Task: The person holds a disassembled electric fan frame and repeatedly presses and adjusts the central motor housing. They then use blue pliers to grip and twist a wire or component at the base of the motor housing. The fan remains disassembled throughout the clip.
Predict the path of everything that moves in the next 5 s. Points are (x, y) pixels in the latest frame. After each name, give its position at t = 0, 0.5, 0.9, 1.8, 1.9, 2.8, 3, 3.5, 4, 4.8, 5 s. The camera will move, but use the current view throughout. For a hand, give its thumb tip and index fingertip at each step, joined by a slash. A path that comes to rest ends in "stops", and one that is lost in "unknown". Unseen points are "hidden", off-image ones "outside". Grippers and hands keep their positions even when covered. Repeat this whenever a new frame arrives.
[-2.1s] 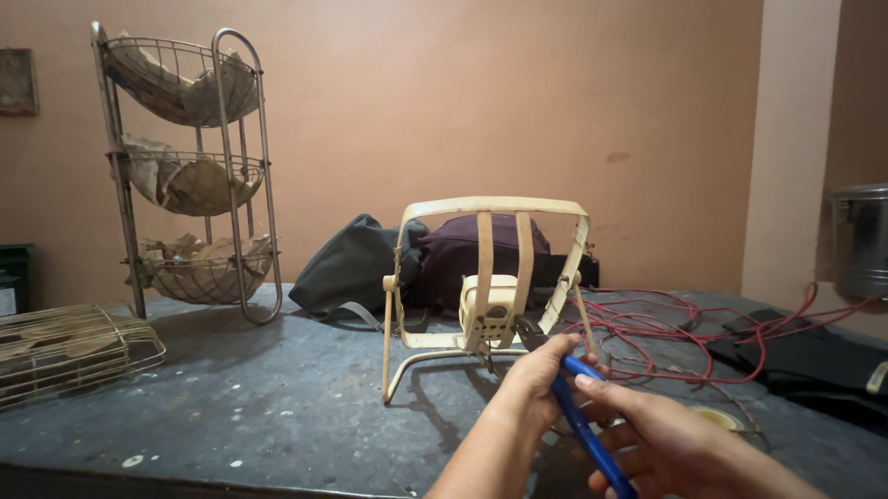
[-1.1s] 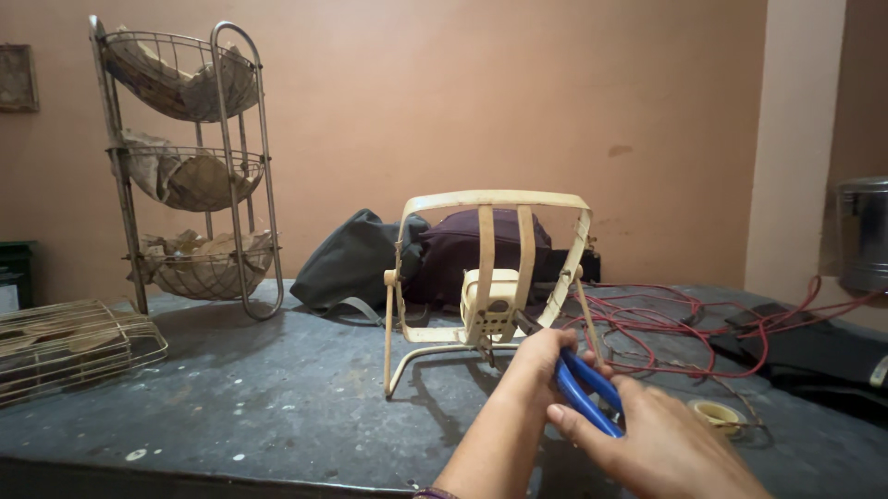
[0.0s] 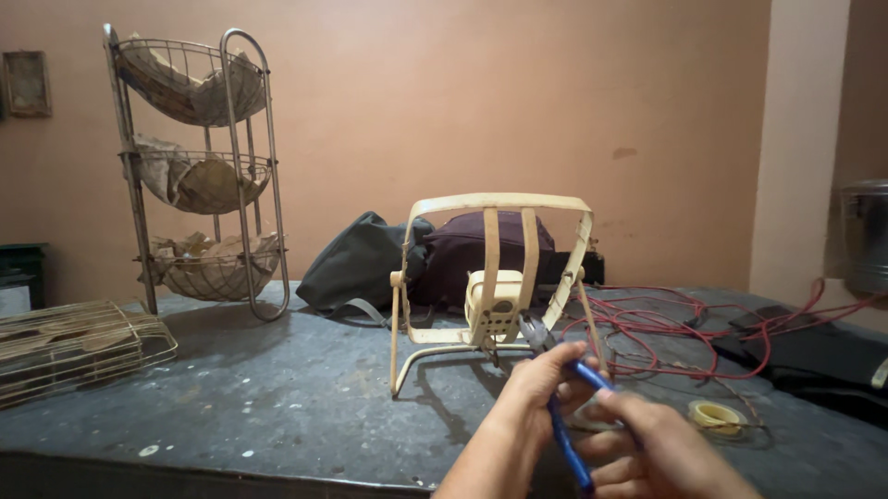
blue-handled pliers: (569, 385) (572, 381) (572, 385) (562, 387) (561, 386) (560, 377) (559, 376) (564, 388) (551, 393) (564, 383) (563, 381)
left hand: (580, 345)/(588, 360) (585, 345)/(590, 359) (560, 336)/(583, 359) (550, 335)/(572, 353) (550, 334)/(571, 352) (562, 334)/(568, 358) (555, 327)/(566, 358) (575, 338)/(571, 362) (574, 344)/(566, 373) (579, 331)/(576, 361) (577, 328)/(568, 363)
right hand: (600, 396)/(583, 416) (566, 440)/(616, 397) (576, 404)/(605, 410) (566, 417)/(595, 404) (564, 420)/(595, 399) (550, 435)/(582, 392) (548, 418)/(562, 395) (571, 405)/(568, 426) (554, 395)/(532, 419) (587, 413)/(589, 354) (593, 442)/(603, 360)

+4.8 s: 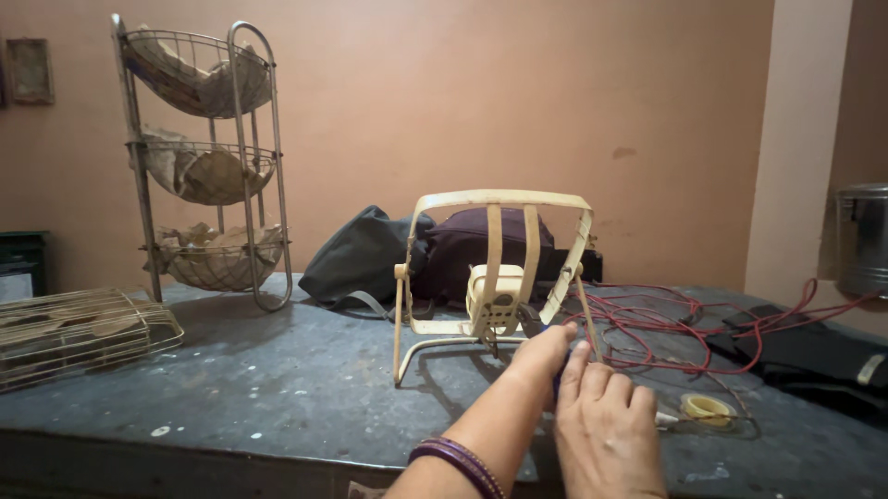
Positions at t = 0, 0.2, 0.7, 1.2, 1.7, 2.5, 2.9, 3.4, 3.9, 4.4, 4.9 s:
blue-handled pliers: (562, 371) (561, 369) (562, 370) (547, 400) (555, 388) (554, 380) (555, 380) (553, 372) (565, 375) (567, 369) (570, 368)
left hand: (577, 322)/(573, 351) (575, 319)/(566, 353) (582, 329)/(568, 359) (562, 361)/(543, 388) (563, 343)/(552, 369) (561, 341)/(547, 363) (561, 346)/(553, 360) (550, 335)/(561, 355) (567, 337)/(567, 358) (581, 323)/(576, 345) (570, 334)/(573, 350)
right hand: (584, 398)/(587, 342) (589, 427)/(600, 349) (552, 426)/(600, 381) (598, 398)/(604, 396) (592, 389)/(600, 386) (584, 391)/(592, 387) (536, 438)/(597, 368) (542, 406)/(561, 398) (575, 409)/(604, 375) (612, 413)/(613, 347) (568, 408)/(611, 424)

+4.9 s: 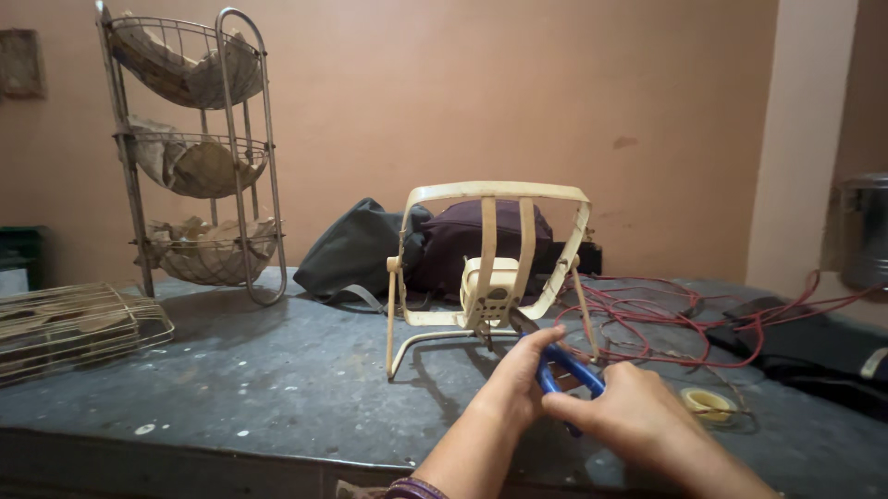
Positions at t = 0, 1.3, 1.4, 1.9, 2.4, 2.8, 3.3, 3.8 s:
right hand: (554, 406)/(599, 423) (569, 407)/(587, 389) (572, 405)/(585, 382) (574, 397)/(590, 381) (571, 406)/(604, 392) (565, 399)/(591, 409) (565, 385)/(581, 416) (602, 409)/(589, 337)

